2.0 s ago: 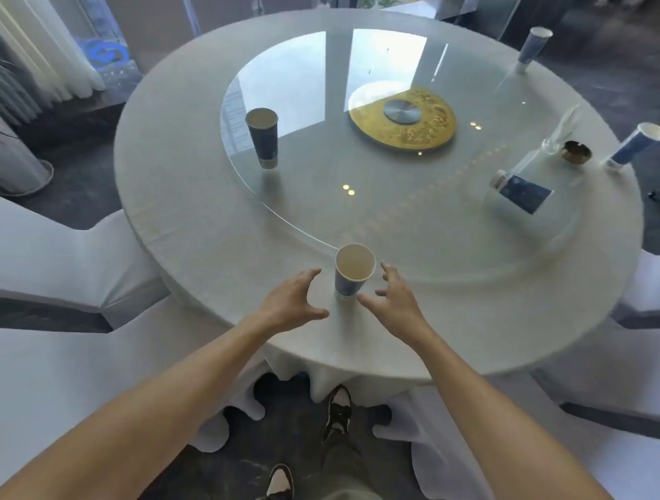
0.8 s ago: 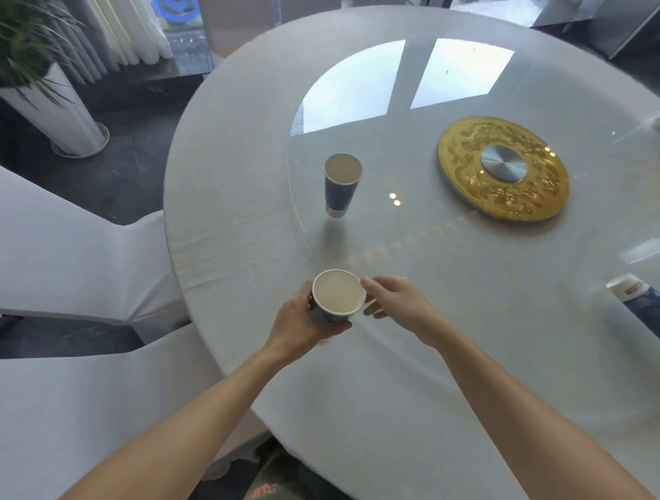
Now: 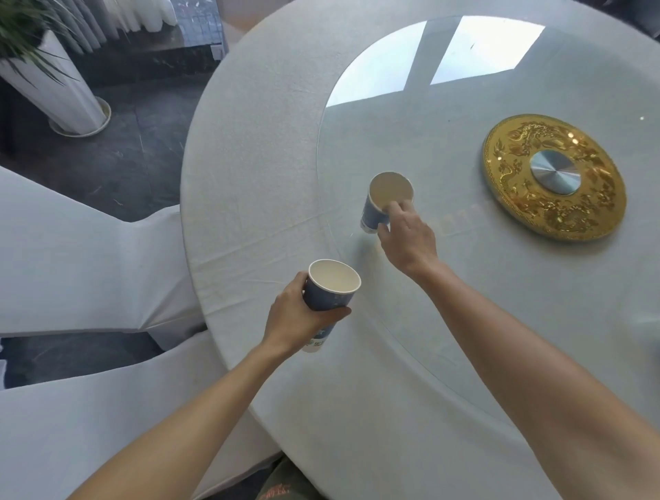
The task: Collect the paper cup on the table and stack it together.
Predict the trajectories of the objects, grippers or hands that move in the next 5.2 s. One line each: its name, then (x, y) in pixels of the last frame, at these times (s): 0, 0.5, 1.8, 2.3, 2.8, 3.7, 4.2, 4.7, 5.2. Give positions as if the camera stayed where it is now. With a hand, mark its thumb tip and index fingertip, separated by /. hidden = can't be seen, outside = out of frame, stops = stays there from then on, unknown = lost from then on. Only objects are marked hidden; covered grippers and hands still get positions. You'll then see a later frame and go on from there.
blue paper cup: (327, 297) (344, 293) outside outside outside outside outside outside outside
blue paper cup: (384, 201) (405, 231) outside outside outside outside outside outside outside
left hand: (347, 309)/(321, 280) (363, 320)/(336, 279) outside outside outside outside outside outside outside
right hand: (387, 222)/(390, 219) (437, 244)/(434, 246) outside outside outside outside outside outside outside

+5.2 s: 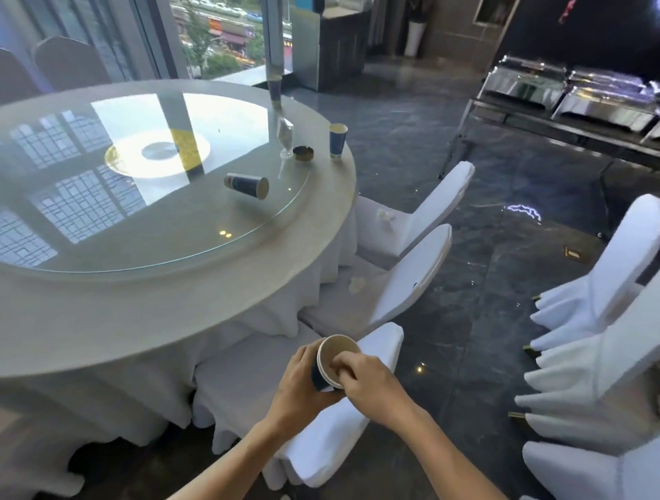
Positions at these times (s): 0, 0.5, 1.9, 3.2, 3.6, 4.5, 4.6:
blue paper cup: (323, 372) (339, 337) (356, 251) (358, 283) (360, 252) (330, 227) (324, 220)
blue paper cup: (336, 359) (350, 323) (353, 241) (354, 278) (356, 246) (325, 220) (319, 213)
crumpled white tissue: (357, 285) (357, 285) (357, 285) (354, 278) (357, 241) hidden hidden
left hand: (351, 389)/(335, 344) (365, 345)/(343, 312) (373, 247)/(346, 245) (366, 278)/(343, 279) (370, 248)/(347, 244) (341, 220)/(313, 222) (336, 214)/(308, 217)
right hand: (343, 366)/(333, 367) (359, 329)/(354, 336) (373, 238)/(370, 240) (359, 276)/(360, 274) (356, 235)/(357, 235) (332, 205)/(330, 214) (318, 195)/(315, 201)

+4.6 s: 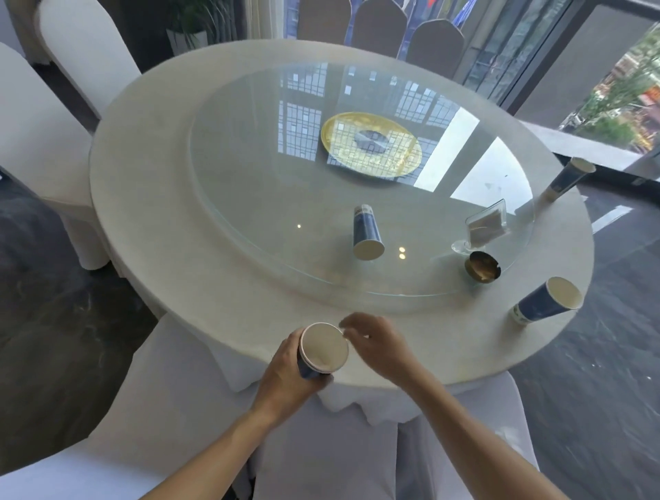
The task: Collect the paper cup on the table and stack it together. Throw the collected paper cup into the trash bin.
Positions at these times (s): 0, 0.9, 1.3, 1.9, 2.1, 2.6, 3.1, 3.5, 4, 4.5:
blue paper cup: (313, 362) (326, 318) (332, 306) (387, 336) (385, 359) (405, 424) (516, 469) outside outside (652, 464)
blue paper cup: (323, 347) (331, 302) (332, 285) (388, 306) (386, 324) (416, 393) (519, 441) outside outside (648, 443)
blue paper cup: (366, 233) (360, 239) (368, 278) (379, 381) (373, 409) (360, 452) outside outside outside (577, 472)
left hand: (332, 378)/(312, 333) (347, 326)/(321, 293) (346, 314)/(327, 276) (396, 348)/(376, 294) (394, 369)/(376, 317) (415, 439)/(410, 378) (534, 493)/(509, 441) outside outside/(648, 457) (656, 479)/(630, 423)
right hand: (349, 331)/(339, 331) (384, 248)/(379, 241) (391, 281)/(386, 266) (407, 373)/(402, 386) (400, 392)/(398, 412) (411, 430)/(394, 439) outside outside outside outside

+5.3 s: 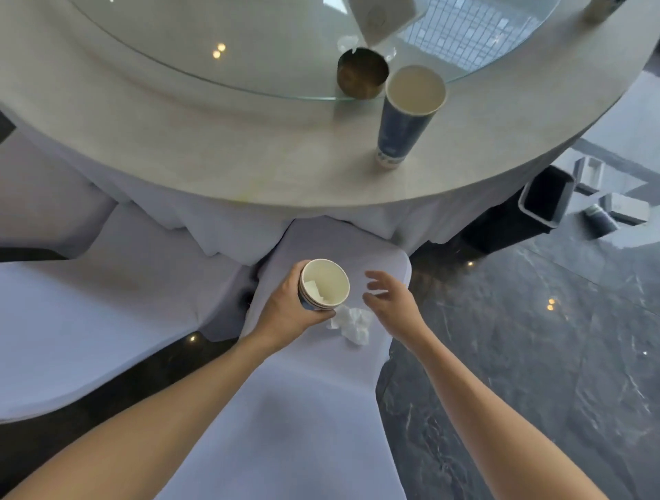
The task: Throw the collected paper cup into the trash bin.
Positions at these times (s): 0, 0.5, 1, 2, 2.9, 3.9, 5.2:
blue paper cup: (316, 296) (310, 297) (318, 310) (545, 394) (441, 163) (409, 54) (564, 11)
blue paper cup: (324, 283) (319, 288) (326, 302) (559, 375) (456, 137) (382, 21) outside
blue paper cup: (311, 301) (306, 301) (313, 315) (538, 405) (434, 176) (433, 77) (566, 29)
blue paper cup: (406, 115) (406, 115) (406, 115) (406, 115) (406, 115) (394, 108) (539, 78)
crumpled white tissue: (352, 324) (338, 324) (352, 325) (555, 350) (452, 135) (357, 35) outside
left hand: (333, 316)/(316, 269) (324, 314)/(313, 272) (334, 329)/(321, 285) (597, 418)/(544, 326) (483, 179)/(436, 116) (441, 26)/(351, 33) (620, 5)/outside
right hand: (365, 297)/(365, 276) (349, 331)/(341, 305) (361, 310)/(362, 312) (600, 375)/(586, 361) (467, 127)/(466, 194) (413, 127)/(401, 74) (554, 51)/(561, 0)

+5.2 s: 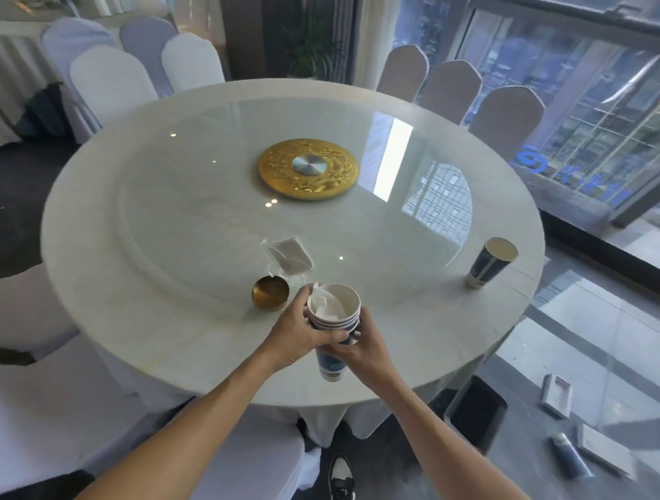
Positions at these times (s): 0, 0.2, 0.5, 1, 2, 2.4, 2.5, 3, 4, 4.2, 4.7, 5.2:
blue paper cup: (333, 325) (353, 335) (385, 362) (455, 393) (502, 282) (475, 240) (475, 227) (553, 218) (582, 372) (565, 396) (491, 414) (465, 420)
blue paper cup: (334, 307) (355, 317) (387, 342) (454, 380) (501, 269) (471, 230) (471, 215) (549, 205) (583, 367) (566, 394) (491, 414) (465, 420)
blue paper cup: (333, 336) (352, 346) (384, 373) (456, 404) (502, 289) (477, 246) (479, 233) (555, 225) (580, 374) (565, 397) (491, 414) (465, 420)
blue paper cup: (332, 356) (351, 364) (380, 390) (447, 419) (489, 307) (468, 267) (471, 253) (544, 245) (566, 384) (552, 404) (484, 419) (459, 425)
blue paper cup: (491, 262) (491, 262) (491, 262) (491, 262) (491, 262) (490, 260) (491, 259) (543, 283) (563, 388) (552, 405) (483, 419) (458, 426)
crumpled white tissue: (325, 303) (345, 314) (376, 335) (447, 386) (496, 267) (465, 227) (464, 213) (541, 204) (581, 368) (564, 395) (490, 414) hidden
left hand: (349, 338)/(328, 290) (366, 345)/(349, 300) (381, 334)/(378, 332) (439, 377)/(443, 364) (519, 284)/(492, 267) (488, 239)/(462, 232) (488, 225)/(464, 220) (568, 220)/(541, 213) (572, 362)/(568, 361) (555, 401)/(544, 392) (484, 416)/(479, 410) (463, 429)/(472, 426)
right hand: (324, 348)/(341, 314) (342, 356)/(360, 321) (370, 381)/(390, 342) (447, 417)/(464, 378) (518, 295)/(511, 274) (493, 259)/(506, 249) (494, 258)/(505, 248) (544, 282)/(557, 263) (596, 401)/(586, 374) (589, 414)/(573, 393) (506, 419)/(502, 417) (469, 426)/(466, 423)

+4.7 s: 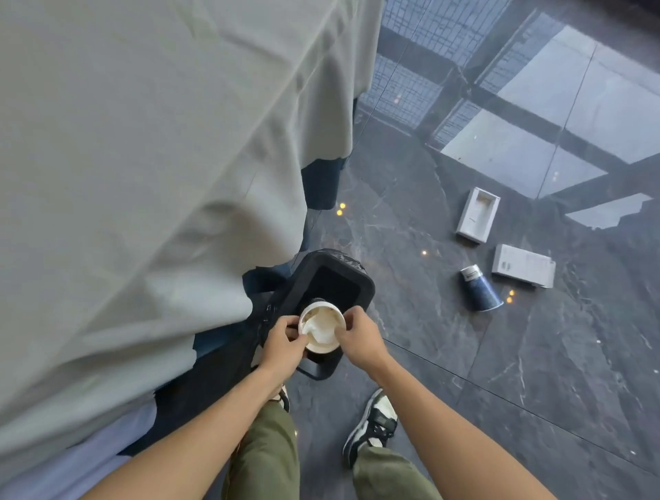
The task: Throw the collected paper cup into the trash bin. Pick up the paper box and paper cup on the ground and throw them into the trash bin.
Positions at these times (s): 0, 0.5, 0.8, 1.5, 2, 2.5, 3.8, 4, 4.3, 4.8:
blue paper cup: (322, 327) (303, 327) (301, 323) hidden hidden hidden hidden hidden hidden hidden
blue paper cup: (322, 327) (303, 327) (301, 323) hidden hidden hidden hidden hidden hidden hidden
blue paper cup: (322, 327) (303, 327) (301, 323) hidden hidden hidden hidden hidden hidden hidden
blue paper cup: (322, 327) (303, 327) (301, 323) hidden hidden hidden hidden hidden hidden hidden
blue paper cup: (322, 327) (304, 329) (302, 324) hidden hidden hidden hidden hidden hidden hidden
open white box tray: (478, 214) (478, 214) (478, 214) (478, 214) (478, 214) (478, 214) (478, 216) (477, 222) (491, 225) (504, 216)
white paper box with barcode: (524, 265) (524, 265) (524, 265) (524, 265) (524, 265) (524, 265) (527, 270) (528, 274) (532, 246) (518, 228)
left hand: (306, 338)/(303, 324) (292, 348)/(300, 346) (293, 343)/(298, 329) (446, 364)/(405, 317) outside outside (473, 226)/(464, 213) (467, 227)/(458, 221) (486, 229)/(474, 226) (522, 216)/(511, 224)
right hand: (344, 330)/(342, 325) (314, 329)/(315, 321) (308, 326)/(312, 320) (497, 379)/(476, 348) outside outside (510, 275)/(522, 253) (515, 267)/(528, 255) (547, 231)/(544, 240) (537, 221)/(530, 228)

